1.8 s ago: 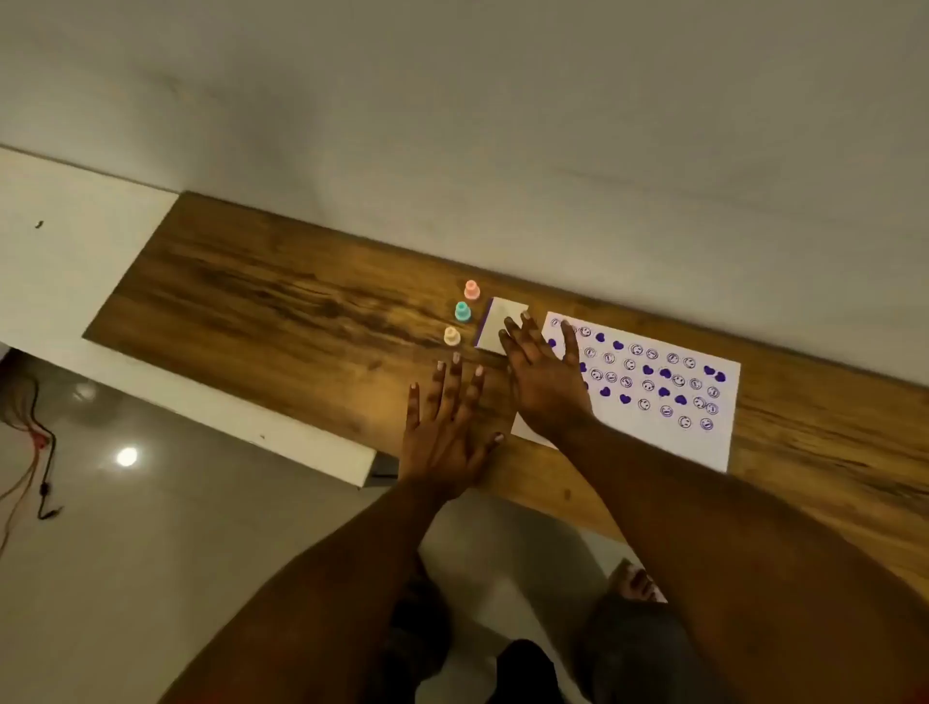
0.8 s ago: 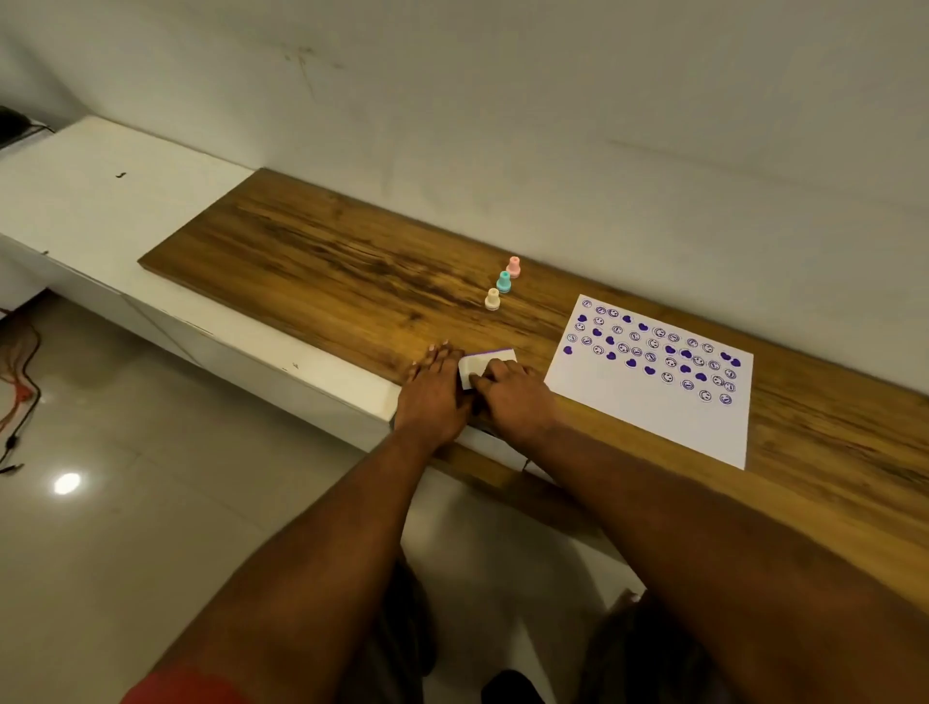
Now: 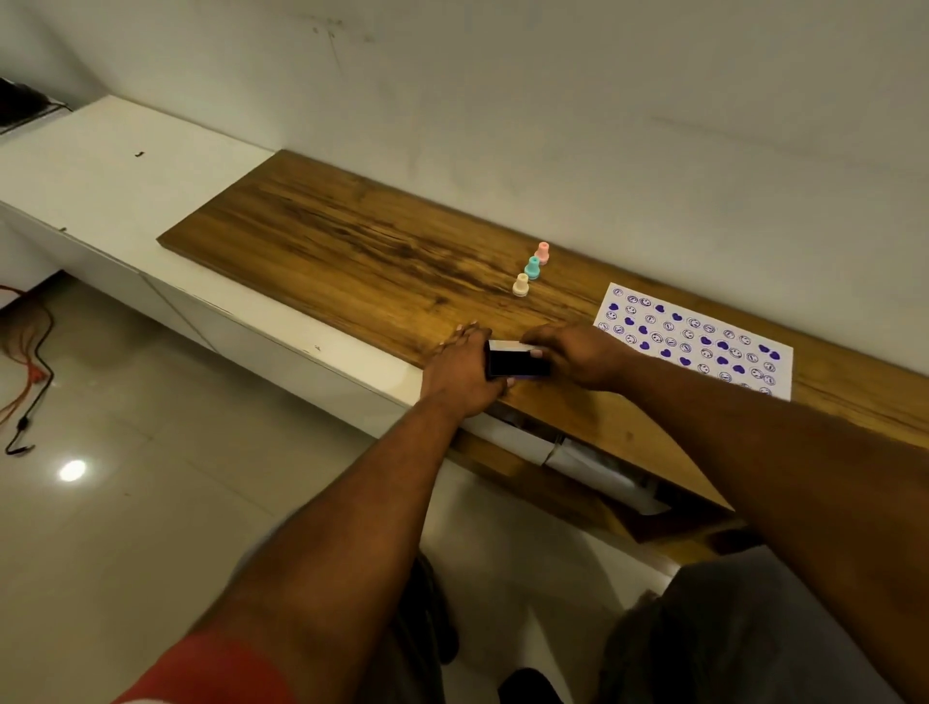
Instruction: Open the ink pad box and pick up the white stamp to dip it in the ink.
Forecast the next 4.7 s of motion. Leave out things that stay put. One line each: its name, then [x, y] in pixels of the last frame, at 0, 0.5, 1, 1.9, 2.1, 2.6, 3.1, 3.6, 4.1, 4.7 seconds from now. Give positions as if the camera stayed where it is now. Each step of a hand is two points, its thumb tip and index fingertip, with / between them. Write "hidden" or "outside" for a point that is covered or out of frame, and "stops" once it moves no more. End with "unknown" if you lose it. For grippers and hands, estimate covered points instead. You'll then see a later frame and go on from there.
white stamp: [521, 284] [521, 284] [521, 284] [478, 287] [463, 304] [462, 326] [488, 328] [514, 326] [536, 346] [528, 351]
left hand: [512, 381]/[489, 333] [514, 377]/[478, 319] [515, 377]/[483, 323] [487, 348]/[443, 304] [471, 350]/[436, 308] [454, 336]/[453, 328] [484, 337]/[478, 322] [487, 345]/[484, 332] [514, 349]/[499, 310] [519, 366]/[511, 330]
right hand: [536, 351]/[525, 344] [521, 309]/[521, 301] [523, 320]/[520, 307] [477, 283]/[486, 285] [461, 298]/[470, 300] [460, 323]/[462, 326] [487, 326]/[489, 324] [513, 329]/[512, 318] [538, 348]/[537, 338] [528, 346]/[527, 336]

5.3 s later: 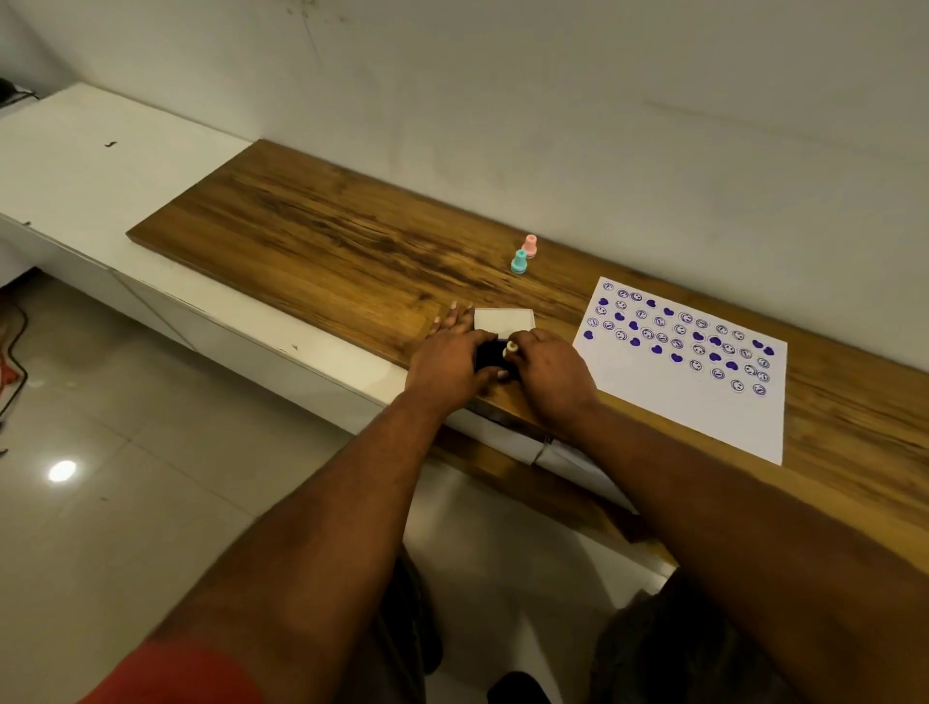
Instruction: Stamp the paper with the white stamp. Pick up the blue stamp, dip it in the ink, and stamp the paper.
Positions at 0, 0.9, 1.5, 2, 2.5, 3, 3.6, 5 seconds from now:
white stamp: [511, 350] [621, 328] [630, 269] [608, 332] [635, 318] [544, 308] [459, 337] [453, 333]
left hand: [503, 366]/[492, 329] [612, 385]/[605, 355] [607, 385]/[599, 358] [609, 389]/[600, 360] [614, 382]/[605, 346] [480, 347]/[449, 307] [465, 352]/[448, 334] [456, 353]/[432, 321]
right hand: [512, 351]/[512, 339] [617, 331]/[620, 324] [629, 270]/[627, 271] [608, 333]/[612, 324] [630, 319]/[631, 316] [540, 307]/[548, 303] [458, 335]/[459, 326] [453, 324]/[467, 318]

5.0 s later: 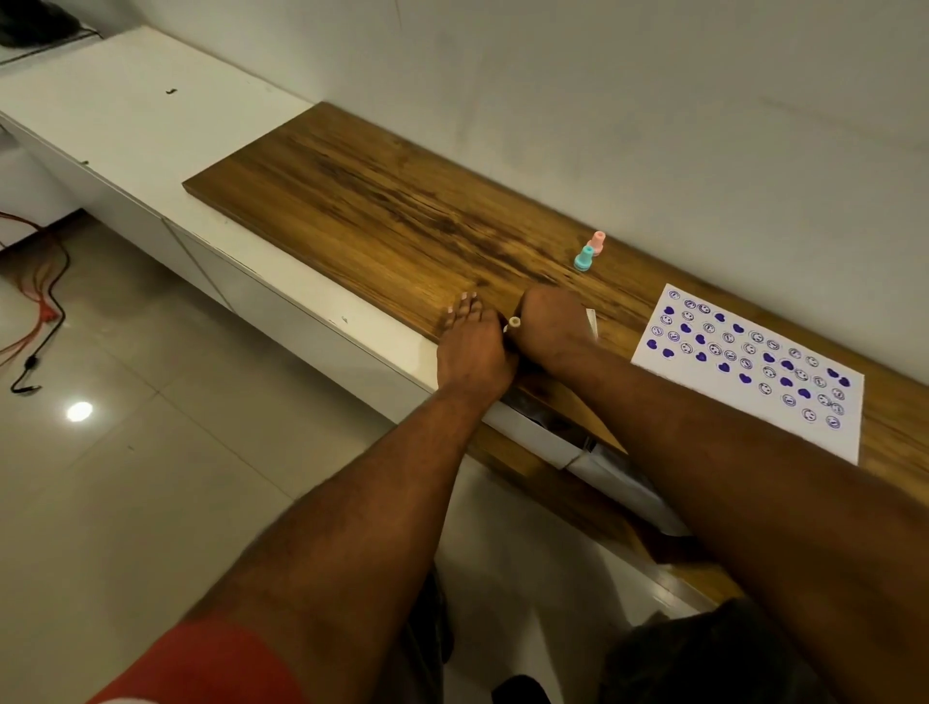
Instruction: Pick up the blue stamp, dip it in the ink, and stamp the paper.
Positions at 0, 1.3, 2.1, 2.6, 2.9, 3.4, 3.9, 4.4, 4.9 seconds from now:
blue stamp: [584, 257] [620, 327] [585, 383] [583, 376] [572, 370] [528, 361] [574, 337] [575, 342] [584, 279]
round blue stamp cap: hidden hidden hidden [581, 383] [569, 376] [523, 366] [511, 356] stops
left hand: [511, 346]/[489, 310] [541, 337]/[494, 280] [574, 402]/[558, 363] [584, 387]/[578, 351] [574, 379]/[565, 356] [530, 372]/[519, 349] [521, 362]/[503, 340] [533, 364]/[503, 335] [555, 367]/[519, 339]
right hand: [513, 316]/[527, 312] [615, 329]/[631, 325] [593, 383]/[602, 370] [588, 375]/[594, 365] [577, 371]/[578, 359] [536, 361]/[535, 348] [573, 338]/[580, 324] [574, 344]/[580, 328] [586, 278]/[591, 266]

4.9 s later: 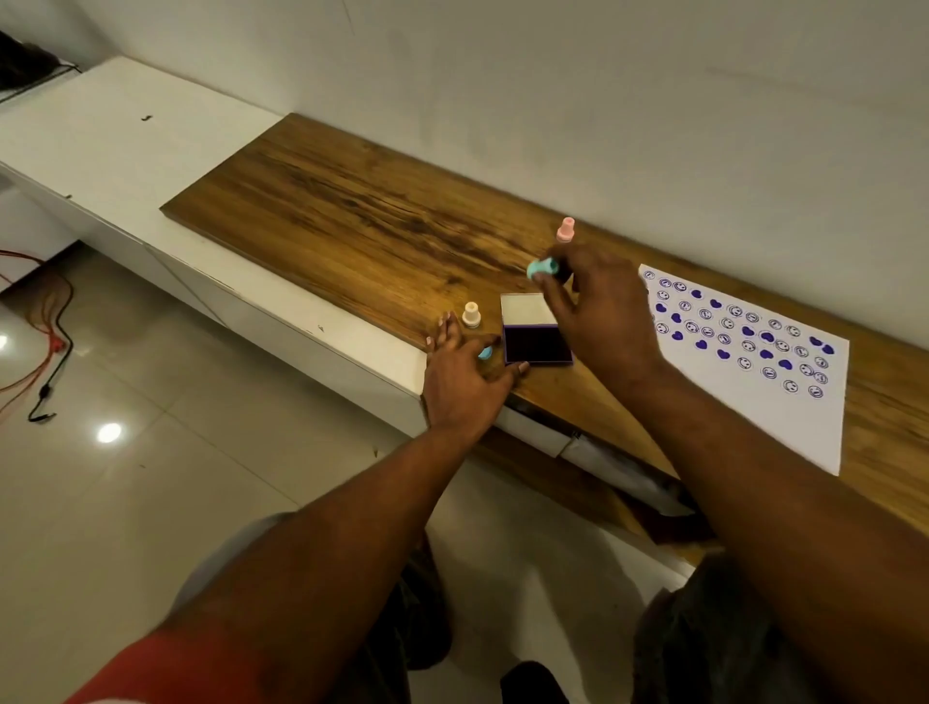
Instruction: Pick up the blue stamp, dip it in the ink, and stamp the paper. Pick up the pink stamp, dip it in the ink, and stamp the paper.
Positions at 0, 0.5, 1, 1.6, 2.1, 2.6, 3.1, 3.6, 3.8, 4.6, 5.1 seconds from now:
blue stamp: [543, 269] [539, 338] [541, 337] [694, 317] [672, 324] [710, 263] [672, 329] [676, 327] [755, 298] [550, 296] [488, 341]
left hand: [525, 358]/[491, 333] [524, 357]/[496, 332] [534, 350]/[497, 318] [690, 413]/[661, 350] [684, 413]/[658, 363] [689, 411]/[660, 359] [685, 409]/[657, 363] [683, 411]/[656, 361] [686, 413]/[657, 359] [514, 348]/[487, 337] [497, 351]/[474, 337]
right hand: [540, 268]/[546, 256] [541, 341]/[543, 328] [541, 338]/[542, 324] [687, 323]/[689, 313] [665, 327]/[669, 318] [705, 264]/[708, 259] [667, 334]/[675, 324] [668, 327]/[676, 322] [747, 291]/[739, 302] [544, 297]/[550, 284] [488, 340]/[488, 329]

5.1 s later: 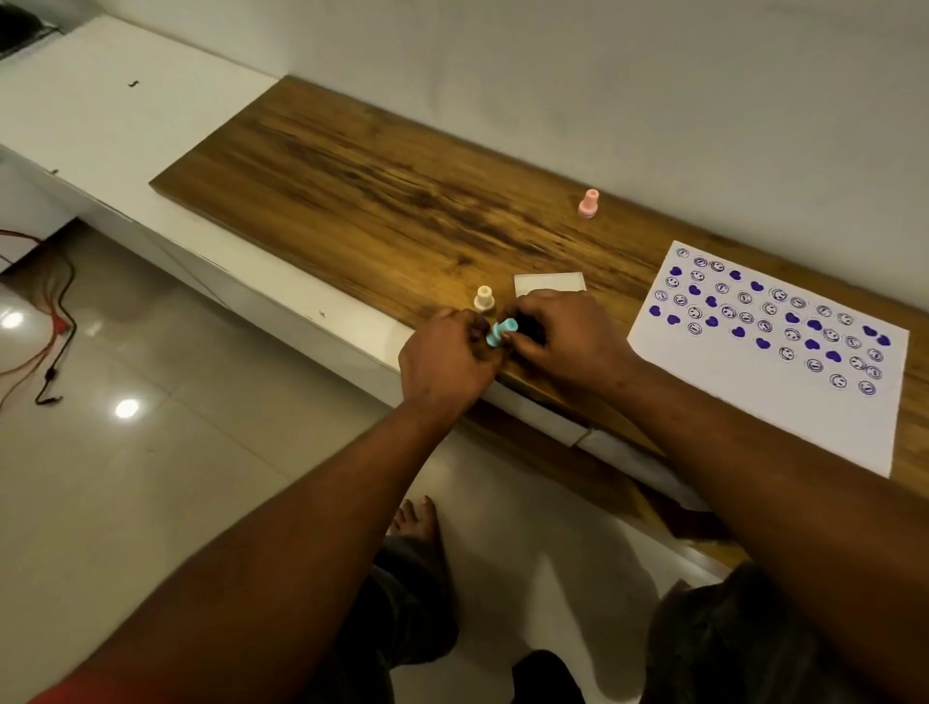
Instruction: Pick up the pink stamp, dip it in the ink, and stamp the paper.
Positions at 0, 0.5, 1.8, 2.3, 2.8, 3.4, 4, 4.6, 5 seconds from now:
blue stamp: [501, 331] [497, 330] [475, 290] stops
pink stamp: [588, 202] [588, 202] [590, 201] [614, 247] [583, 315] [535, 318] [563, 315] [583, 317] [577, 234]
round pink stamp cap: hidden hidden hidden hidden [578, 326] [528, 325] [490, 332] hidden hidden
left hand: [511, 341]/[486, 325] [497, 340]/[487, 321] [489, 302]/[457, 271] [510, 279]/[481, 244] [585, 334]/[573, 299] [536, 335]/[523, 309] [503, 335]/[484, 310] [573, 338]/[543, 280] [562, 339]/[543, 294]
right hand: [501, 329]/[501, 316] [496, 326]/[498, 316] [590, 202]/[610, 169] [607, 245]/[618, 238] [583, 320]/[586, 306] [541, 320]/[537, 311] [561, 318]/[566, 301] [582, 318]/[586, 304] [588, 233]/[587, 224]

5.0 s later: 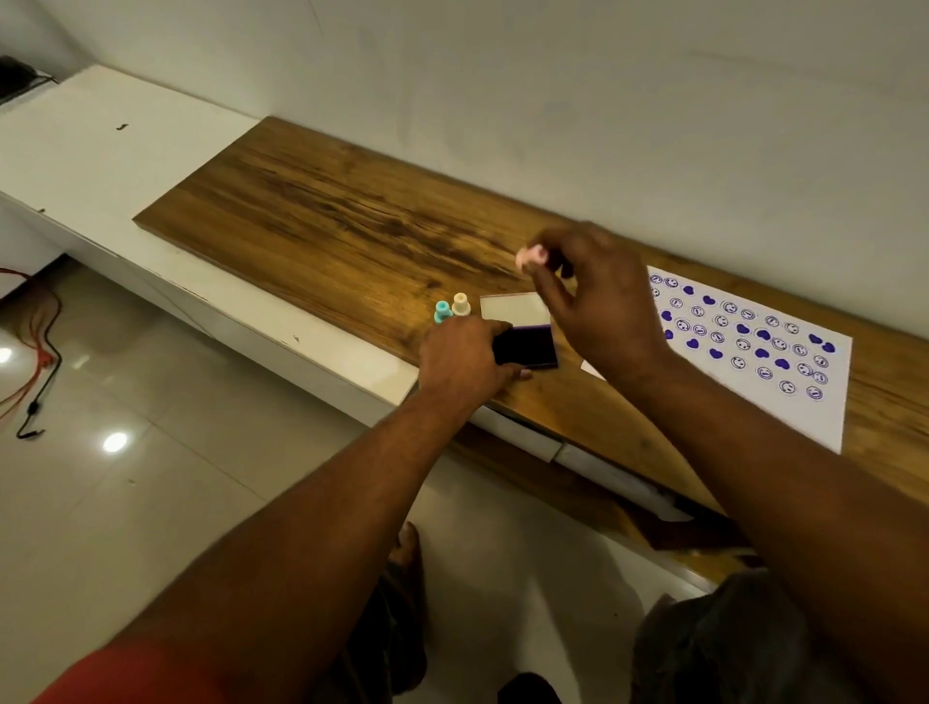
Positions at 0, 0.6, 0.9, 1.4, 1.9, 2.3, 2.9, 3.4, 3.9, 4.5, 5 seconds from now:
pink stamp: [531, 257] [533, 341] [532, 339] [635, 296] [681, 329] [675, 331] [682, 339] [681, 340] [790, 290] [704, 282] [522, 290]
left hand: [526, 356]/[507, 314] [523, 357]/[505, 318] [526, 358]/[506, 318] [551, 364]/[523, 306] [666, 385]/[633, 330] [664, 388]/[633, 336] [664, 387]/[634, 337] [665, 389]/[635, 343] [664, 386]/[635, 339] [656, 349]/[627, 311] [485, 328]/[464, 325]
right hand: [534, 256]/[535, 248] [540, 339]/[537, 325] [543, 336]/[538, 327] [629, 292]/[635, 296] [677, 330]/[679, 323] [673, 332]/[678, 321] [682, 339]/[685, 331] [680, 338]/[687, 325] [777, 286]/[772, 292] [701, 276]/[700, 280] [518, 286]/[519, 280]

